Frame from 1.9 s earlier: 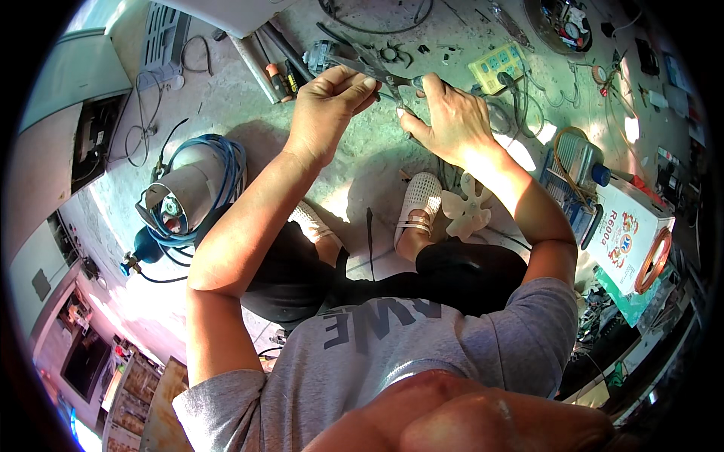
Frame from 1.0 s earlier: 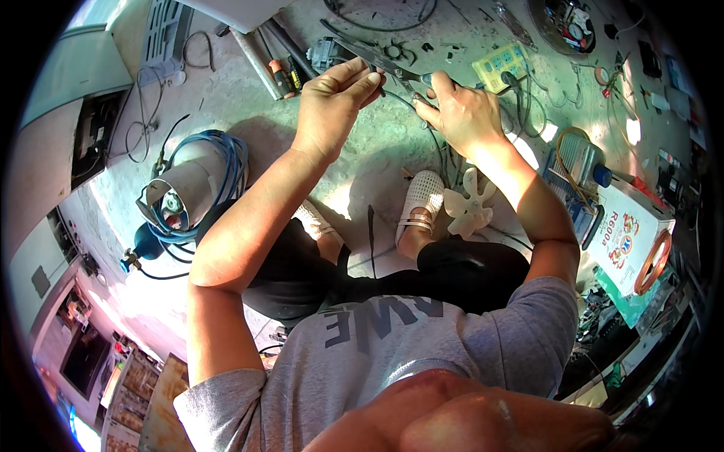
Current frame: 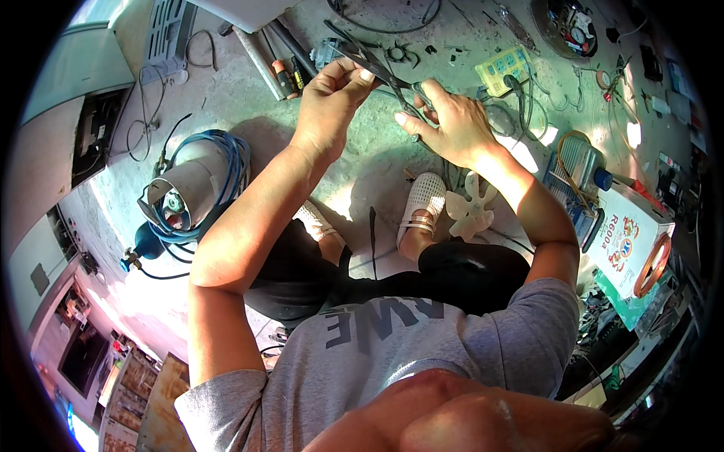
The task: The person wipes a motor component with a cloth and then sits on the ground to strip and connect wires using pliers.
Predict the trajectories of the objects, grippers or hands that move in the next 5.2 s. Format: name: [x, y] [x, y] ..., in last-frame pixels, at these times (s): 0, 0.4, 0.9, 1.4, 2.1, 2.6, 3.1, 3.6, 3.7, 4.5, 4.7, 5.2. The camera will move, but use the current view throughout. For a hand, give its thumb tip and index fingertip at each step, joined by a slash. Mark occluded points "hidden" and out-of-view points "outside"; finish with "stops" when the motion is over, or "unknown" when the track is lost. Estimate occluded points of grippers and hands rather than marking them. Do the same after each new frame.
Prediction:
metal scissors: [391, 79] [392, 78] [394, 77] [396, 78] [414, 75] hidden hidden hidden hidden hidden hidden hidden
black cable with blue inner wire: [376, 79] [376, 78] [378, 79] [379, 80] [384, 85] [400, 82] [403, 83] [401, 80] [398, 70] [403, 81] stops
left hand: [371, 71]/[372, 70] [372, 72]/[374, 69] [374, 70]/[377, 71] [376, 71]/[378, 72] [382, 75]/[381, 72] [400, 89]/[393, 89] [402, 91]/[397, 91] [370, 61]/[378, 60] [346, 45]/[355, 45] [396, 86]/[395, 88] stops
right hand: [402, 119]/[427, 105] [402, 115]/[430, 99] [408, 114]/[434, 95] [412, 110]/[437, 96] [423, 96]/[447, 101] [424, 87]/[414, 72] [418, 87]/[424, 82] [421, 86]/[427, 83] [428, 85]/[433, 82] [419, 87]/[423, 80] stops

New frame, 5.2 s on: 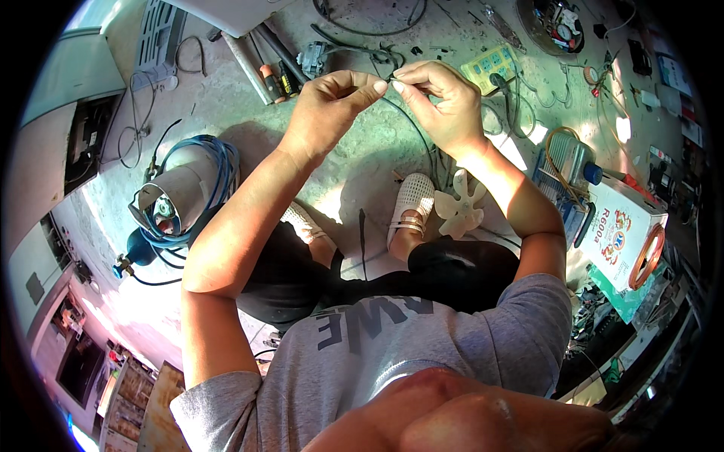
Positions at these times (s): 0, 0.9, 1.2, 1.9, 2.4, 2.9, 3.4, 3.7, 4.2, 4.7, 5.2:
black cable with blue inner wire: [389, 79] [395, 87] [387, 86] [401, 116] [396, 105] [381, 75] [372, 74] [374, 65] [397, 103] [400, 107] [378, 104]
left hand: [382, 86]/[381, 89] [390, 93]/[387, 88] [382, 89]/[384, 94] [388, 120]/[390, 110] [406, 111]/[386, 124] [372, 59]/[369, 87] [359, 59]/[354, 81] [363, 52]/[358, 80] [397, 95]/[376, 104] [405, 101]/[385, 108] [382, 91]/[371, 97]
right hand: [402, 84]/[405, 78] [405, 85]/[403, 82] [416, 70]/[407, 71] [402, 124]/[418, 132] [397, 108]/[403, 129] [390, 72]/[396, 97] [388, 65]/[392, 88] [396, 59]/[398, 88] [399, 89]/[413, 104] [399, 114]/[396, 120] [382, 101]/[377, 119]

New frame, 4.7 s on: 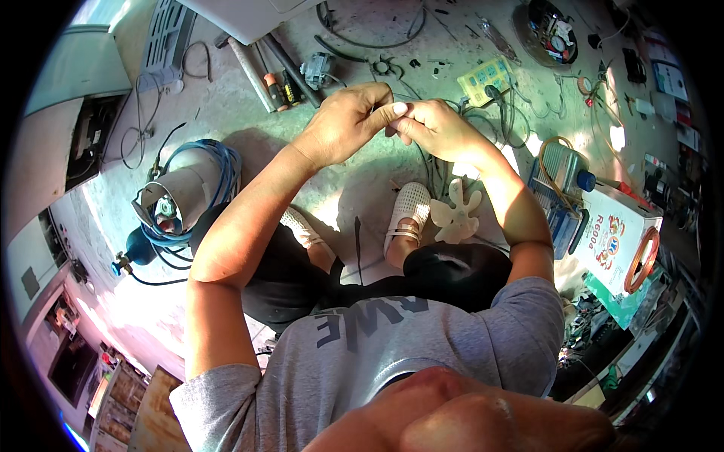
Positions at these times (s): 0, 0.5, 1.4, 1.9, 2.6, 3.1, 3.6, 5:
metal scissors: [424, 99] [424, 99] [424, 99] [424, 99] [424, 99] [430, 107] [418, 105] [379, 86]
black cable with blue inner wire: [398, 115] [378, 113] [358, 77] [350, 77] [361, 73] [349, 70] [344, 72] [351, 63]
left hand: [403, 109]/[384, 116] [382, 100]/[371, 105] [353, 54]/[355, 68] [341, 49]/[342, 63] [339, 38]/[350, 73] [343, 57]/[353, 59] [340, 61]/[350, 58] [348, 67]/[341, 63]
right hand: [397, 122]/[395, 128] [381, 109]/[376, 126] [360, 89]/[370, 106] [351, 100]/[368, 114] [378, 97]/[386, 111] [442, 116]/[446, 106] [426, 126]/[430, 116] [395, 99]/[393, 113]

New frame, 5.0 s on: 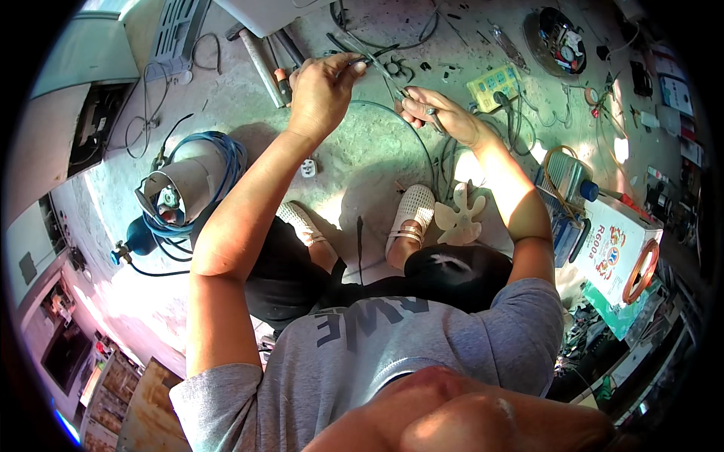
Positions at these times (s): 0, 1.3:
metal scissors: [391, 86] [427, 54]
black cable with blue inner wire: [364, 62] [386, 76]
left hand: [362, 66]/[354, 61] [377, 85]/[370, 79]
right hand: [407, 100]/[404, 114] [401, 70]/[410, 66]

